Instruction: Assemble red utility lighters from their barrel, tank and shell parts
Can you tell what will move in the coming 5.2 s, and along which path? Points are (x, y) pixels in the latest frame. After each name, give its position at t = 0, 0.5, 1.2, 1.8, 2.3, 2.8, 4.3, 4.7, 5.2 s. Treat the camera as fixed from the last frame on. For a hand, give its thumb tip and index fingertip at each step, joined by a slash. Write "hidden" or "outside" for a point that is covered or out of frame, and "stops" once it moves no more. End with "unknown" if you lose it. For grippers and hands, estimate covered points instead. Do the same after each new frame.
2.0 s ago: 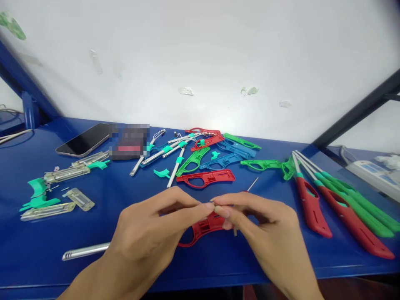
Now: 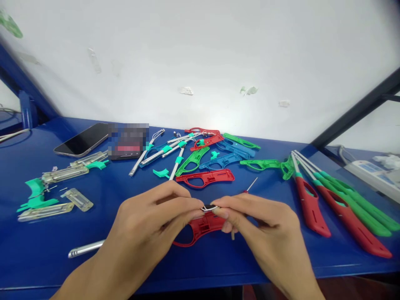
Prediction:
silver lighter barrel with teal collar, wires and igniter: (101, 244) (104, 242) (105, 239) (134, 196) (142, 199) (127, 212) (129, 211) (130, 212) (126, 212)
left hand: (193, 201)/(203, 211) (192, 202)/(202, 208) (186, 205)/(194, 212) (175, 203)/(192, 210) (203, 215)/(210, 213) (199, 213)/(206, 215) (197, 210)/(212, 221) (197, 212)/(211, 220) (189, 210)/(205, 216)
right hand: (216, 206)/(209, 208) (221, 203)/(212, 205) (222, 202)/(212, 205) (220, 203)/(212, 208) (215, 209)/(207, 216) (218, 205)/(218, 203) (214, 213)/(216, 213) (211, 214)/(214, 216) (223, 197)/(221, 223)

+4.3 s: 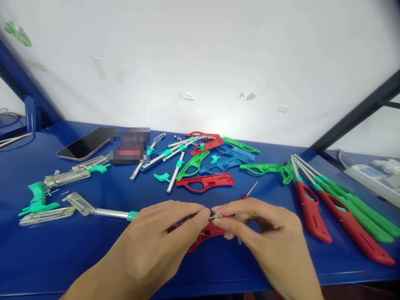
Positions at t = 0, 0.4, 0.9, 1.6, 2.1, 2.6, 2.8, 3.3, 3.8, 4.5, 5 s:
silver lighter barrel with teal collar, wires and igniter: (131, 216) (132, 216) (128, 217) (130, 221) (131, 225) (145, 221) (152, 222) (168, 208) (170, 209) (172, 207) (159, 211)
left hand: (198, 215)/(212, 225) (198, 217)/(212, 225) (190, 215)/(206, 220) (202, 225)/(211, 227) (199, 227)/(211, 226) (189, 229)/(194, 197) (173, 224)/(176, 220) (169, 213)/(181, 206) (159, 215)/(181, 204) (162, 209)/(185, 204) (171, 211)/(185, 199)
right hand: (214, 218)/(217, 218) (212, 219)/(214, 221) (223, 202)/(221, 228) (215, 209)/(223, 241) (214, 208)/(223, 239) (217, 200)/(224, 228) (218, 200)/(226, 229) (225, 195)/(217, 211) (214, 205)/(207, 200) (210, 212)/(209, 199) (211, 209)/(208, 197)

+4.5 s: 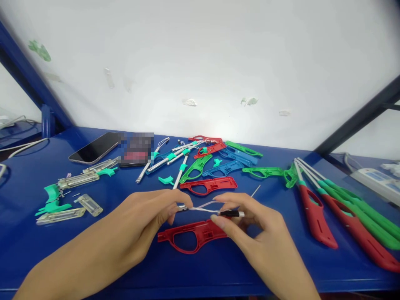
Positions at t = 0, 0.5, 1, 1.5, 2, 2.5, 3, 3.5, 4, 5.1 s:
silver lighter barrel with teal collar, wires and igniter: (177, 209) (164, 213) (173, 215) (175, 214) (173, 215) (109, 214) (112, 214) (112, 214) (108, 214) (159, 219)
left hand: (167, 211)/(190, 206) (176, 212)/(189, 201) (181, 215)/(193, 209) (176, 218)/(193, 209) (173, 220)/(187, 215) (178, 218)/(181, 231) (178, 218)/(181, 233) (179, 221)/(182, 234) (175, 219)/(169, 240) (164, 222)/(180, 209)
right hand: (214, 214)/(212, 202) (214, 211)/(211, 200) (213, 212)/(211, 222) (214, 213)/(210, 224) (212, 216)/(208, 225) (211, 220)/(205, 226) (212, 221)/(205, 228) (211, 222)/(204, 228) (207, 223)/(201, 225) (212, 218)/(207, 220)

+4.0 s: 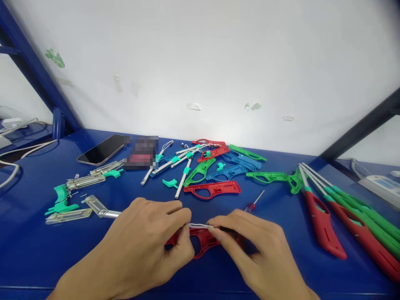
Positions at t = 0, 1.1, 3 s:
silver lighter barrel with teal collar, wires and igniter: (116, 215) (164, 222) (167, 237)
left hand: (180, 222)/(174, 243) (169, 225)/(185, 212) (147, 244)/(173, 229)
right hand: (212, 227)/(206, 229) (216, 223)/(211, 224) (211, 233)/(197, 234)

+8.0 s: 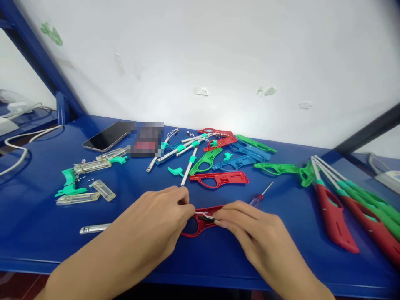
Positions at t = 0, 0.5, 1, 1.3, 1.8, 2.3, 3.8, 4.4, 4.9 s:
silver lighter barrel with teal collar, wires and igniter: (106, 227) (106, 227) (105, 227) (106, 226) (106, 226) (106, 223) (170, 218) (84, 234) (86, 234)
right hand: (225, 219)/(210, 224) (229, 219)/(209, 223) (231, 214)/(210, 225) (232, 214)/(208, 224) (221, 228)/(205, 221) (222, 227)/(205, 225) (217, 227)/(208, 223) (216, 222)/(209, 221) (215, 220)/(207, 217)

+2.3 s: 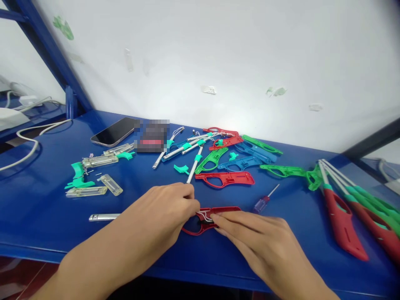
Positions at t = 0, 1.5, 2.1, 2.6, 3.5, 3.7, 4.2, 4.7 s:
silver lighter barrel with teal collar, wires and igniter: (115, 217) (177, 215) (95, 226) stops
left hand: (176, 213)/(193, 222) (172, 213)/(185, 219) (189, 210)/(199, 223) (191, 211)/(190, 224) (192, 211)/(188, 224) (192, 210)/(188, 222) (184, 207)/(192, 220) (186, 207)/(189, 221)
right hand: (229, 227)/(212, 223) (225, 226)/(214, 222) (223, 221)/(215, 219) (223, 220)/(213, 216) stops

